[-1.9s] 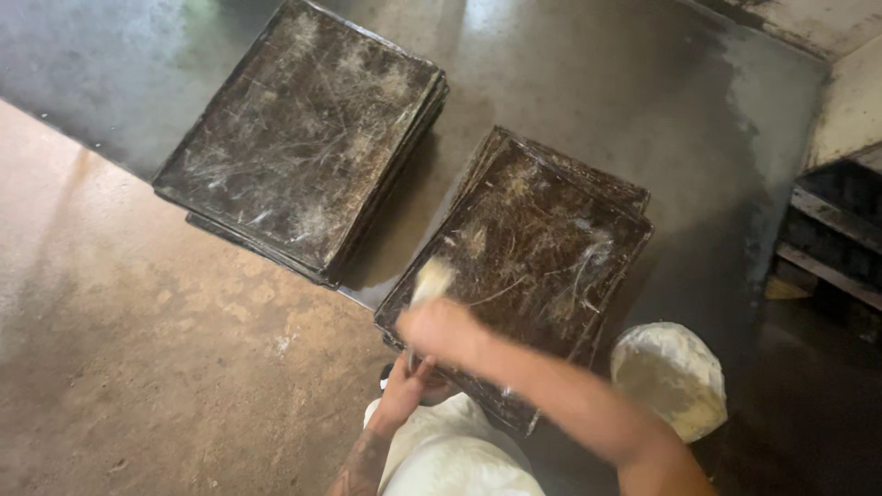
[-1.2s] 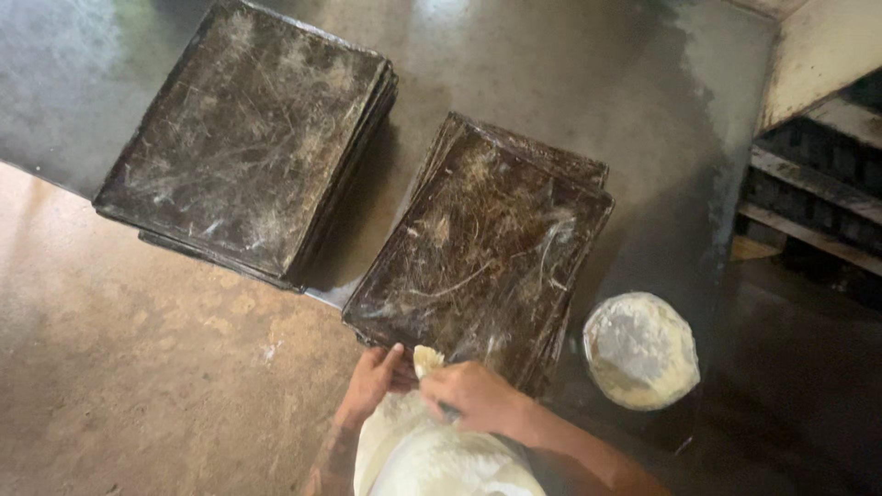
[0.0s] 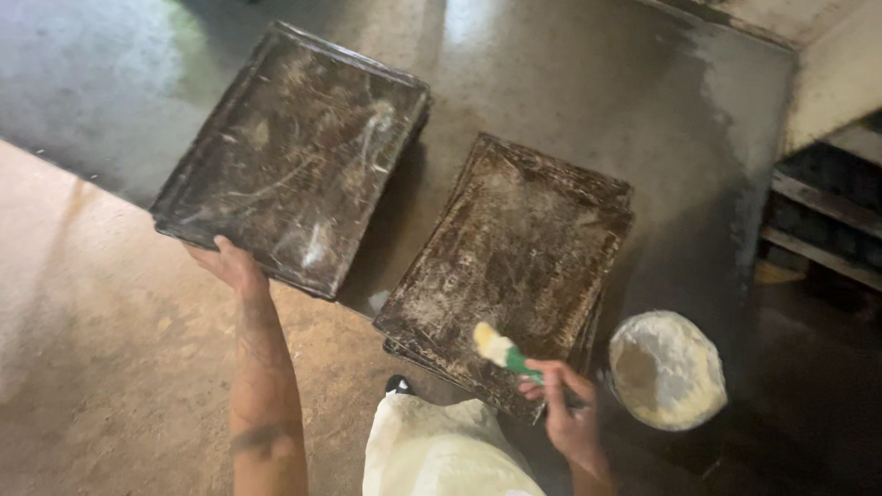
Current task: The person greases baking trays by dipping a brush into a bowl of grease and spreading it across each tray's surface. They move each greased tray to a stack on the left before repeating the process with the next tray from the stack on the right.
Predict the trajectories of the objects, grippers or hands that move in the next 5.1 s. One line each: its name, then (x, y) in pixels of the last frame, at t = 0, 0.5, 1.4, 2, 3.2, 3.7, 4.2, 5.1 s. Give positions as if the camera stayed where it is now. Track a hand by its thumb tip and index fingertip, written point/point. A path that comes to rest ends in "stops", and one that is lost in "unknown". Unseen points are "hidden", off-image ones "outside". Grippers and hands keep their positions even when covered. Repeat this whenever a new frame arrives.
green-handled pastry brush: (515, 361) (604, 381) (651, 325) (592, 297) (507, 212) (443, 308) (457, 376) (554, 359)
mottled gray-brown baking tray: (507, 269) (507, 269) (511, 278) (504, 282) (491, 291) (499, 284) (488, 279) (286, 168)
left hand: (223, 240)/(186, 234) (326, 320)/(310, 325) (441, 369)/(443, 363) (437, 372)/(438, 372) (434, 372)/(440, 368) (437, 378)/(442, 369) (413, 360)/(433, 366) (224, 249)/(186, 247)
right hand: (551, 374)/(533, 367) (633, 399)/(617, 391) (674, 345)/(668, 336) (594, 309)/(591, 308) (500, 208)/(502, 213) (460, 313)/(459, 315) (478, 383)/(479, 380) (581, 376)/(572, 371)

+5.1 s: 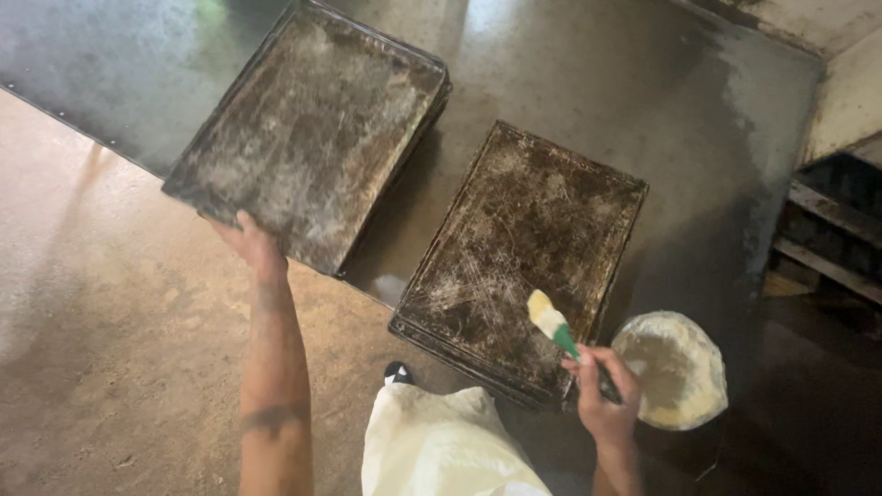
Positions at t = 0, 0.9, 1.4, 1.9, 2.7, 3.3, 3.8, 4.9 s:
green-handled pastry brush: (564, 338) (629, 365) (712, 344) (635, 282) (526, 364) (472, 333) (464, 263) (617, 331)
mottled gray-brown baking tray: (309, 138) (326, 130) stops
scratched baking tray with pale patches: (524, 251) (524, 251) (527, 246) (520, 261) (525, 267) (528, 266) (534, 277) (501, 264)
left hand: (244, 213)/(206, 208) (399, 293)/(335, 291) (480, 346)/(433, 314) (448, 341)/(447, 337) (447, 340)/(446, 331) (446, 347)/(450, 339) (449, 353)/(452, 346) (425, 303)/(410, 284)
right hand: (589, 355)/(581, 350) (641, 389)/(636, 388) (716, 347)/(710, 349) (629, 309)/(629, 306) (541, 384)/(541, 381) (489, 328)/(492, 328) (459, 285)/(461, 280) (658, 346)/(633, 340)

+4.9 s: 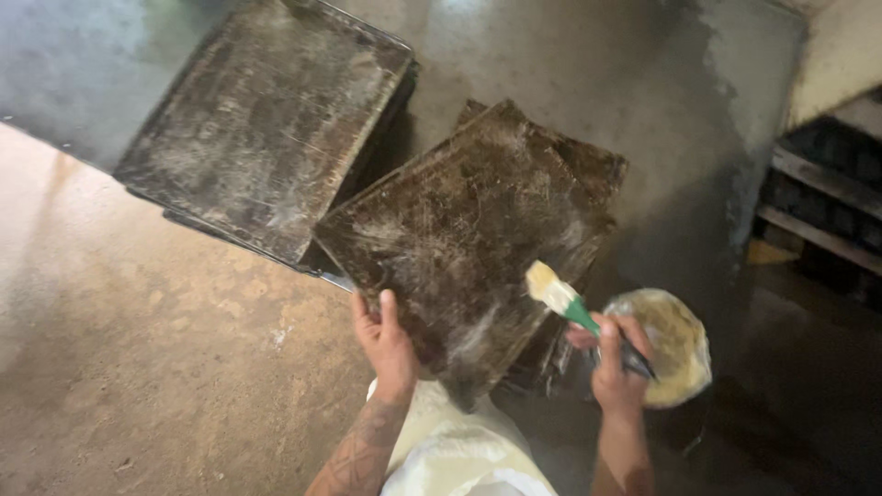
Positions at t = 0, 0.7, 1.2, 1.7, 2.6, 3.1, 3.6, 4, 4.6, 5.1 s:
green-handled pastry brush: (577, 314) (516, 336) (520, 352) (681, 332) (535, 325) (533, 258) (540, 183) (470, 218) (455, 262) (458, 337)
scratched baking tray with pale patches: (466, 251) (268, 128) (290, 123) stops
dark reddish-brown baking tray: (582, 176) (582, 176) (582, 176) (531, 231) (514, 243) (503, 243) (492, 245) stops
left hand: (384, 296)/(369, 277) (196, 212)/(167, 208) (369, 303)/(334, 299) (438, 332)/(384, 303) (446, 348)/(441, 335) (440, 349)/(436, 333) (437, 351)/(433, 336) (437, 354)/(436, 343) (438, 359)/(437, 341) (433, 353)/(432, 339)
right hand: (617, 328)/(594, 322) (535, 344)/(529, 343) (540, 361)/(527, 356) (688, 339)/(679, 338) (548, 344)/(551, 346) (532, 297)/(532, 293) (519, 205)/(526, 207) (477, 225)/(476, 220) (468, 271)/(468, 267) (477, 335)/(476, 332)

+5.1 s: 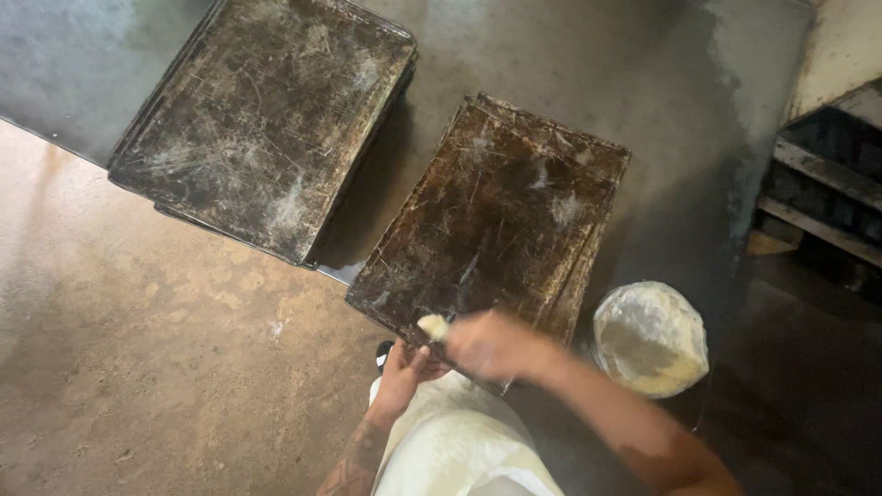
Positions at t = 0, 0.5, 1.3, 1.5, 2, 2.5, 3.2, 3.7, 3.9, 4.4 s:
green-handled pastry brush: (449, 335) (471, 364) (571, 353) (531, 350) (505, 369) (709, 352) (640, 279) (576, 315) (597, 245) (585, 201)
dark reddish-brown baking tray: (488, 242) (482, 241) (267, 193) (264, 128) (263, 120) stops
light brown speckled baking tray: hidden hidden (511, 247) (511, 247) (511, 247) (539, 248) (533, 255) (516, 256) stops
left hand: (425, 349)/(424, 334) (418, 345)/(418, 329) (204, 283)/(183, 271) (202, 221)/(167, 216) (295, 296)/(261, 285) (445, 348)/(395, 323) (439, 347)/(436, 343) (418, 335)/(420, 331) stops
right hand: (469, 333)/(468, 330) (482, 382)/(478, 374) (602, 362)/(584, 356) (553, 359)/(543, 357) (532, 383)/(517, 377) (712, 357)/(712, 355) (649, 303)/(649, 289) (590, 335)/(592, 334) (591, 281)/(590, 279) (570, 222)/(576, 229)

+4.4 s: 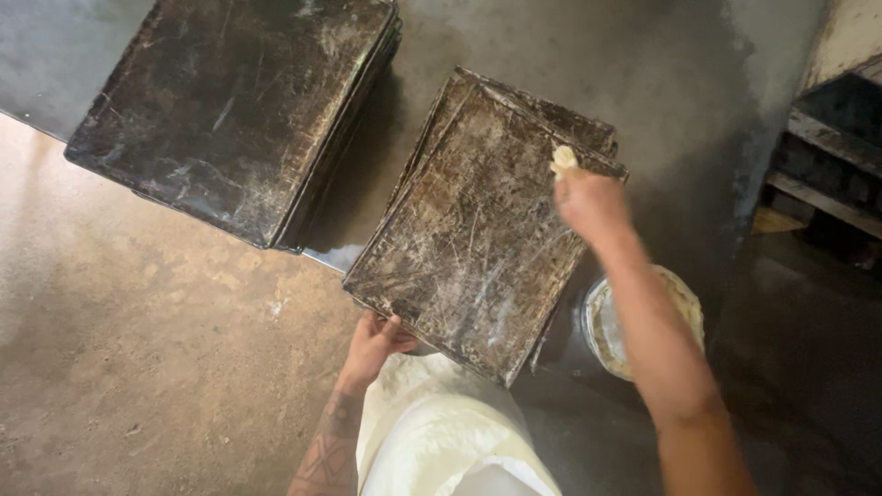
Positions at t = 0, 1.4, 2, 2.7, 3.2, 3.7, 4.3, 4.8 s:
green-handled pastry brush: (564, 174) (446, 276) (498, 329) (577, 313) (517, 321) (549, 303) (591, 297) (671, 331)
light brown speckled baking tray: (485, 231) (480, 225) (476, 223) (409, 223) (245, 108) (228, 86) stops
worn baking tray with a dark center: hidden hidden hidden (467, 235) (467, 235) (467, 235) (495, 237) (494, 235)
left hand: (395, 318)/(399, 309) (391, 310)/(394, 308) (386, 306)/(392, 310) (295, 280)/(264, 265) (146, 190)/(115, 182) (320, 251)/(317, 225) (359, 306)/(335, 297) (412, 337)/(411, 335)
right hand: (548, 196)/(554, 202) (457, 309)/(460, 310) (505, 352)/(506, 346) (602, 330)/(595, 328) (536, 336)/(531, 335) (542, 337)/(542, 323) (589, 328)/(592, 312) (682, 331)/(683, 330)

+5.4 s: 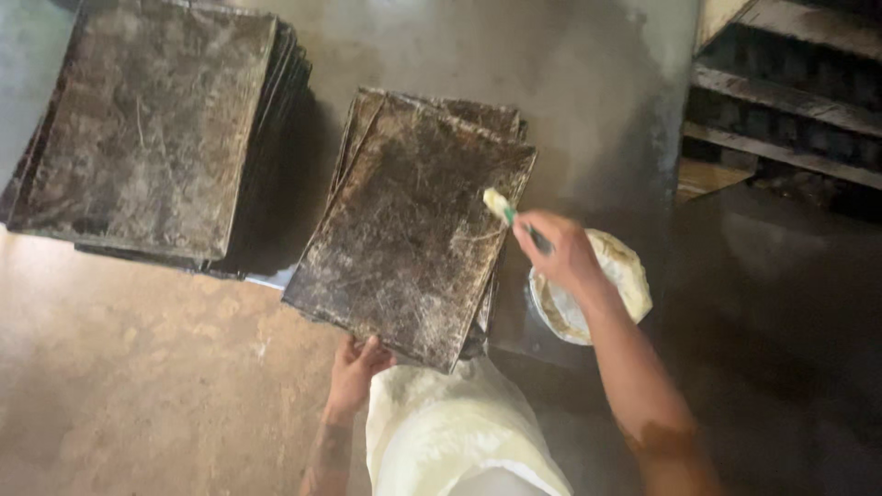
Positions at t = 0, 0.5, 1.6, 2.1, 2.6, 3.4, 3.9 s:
green-handled pastry brush: (510, 216) (479, 247) (359, 253) (303, 317) (374, 255) (416, 319) (502, 309)
worn baking tray with a dark center: (411, 234) (407, 236) (403, 245) (403, 240) (396, 242) (380, 248) (203, 228)
left hand: (373, 339)/(374, 328) (371, 340)/(370, 328) (368, 347)/(373, 333) (370, 342)/(381, 337) (364, 347)/(370, 339) (331, 330)/(329, 315) (148, 323)/(130, 316)
right hand: (520, 236)/(518, 227) (488, 269)/(484, 268) (376, 254)/(376, 251) (315, 325)/(318, 319) (376, 283)/(381, 280) (441, 324)/(436, 323) (535, 318)/(521, 313)

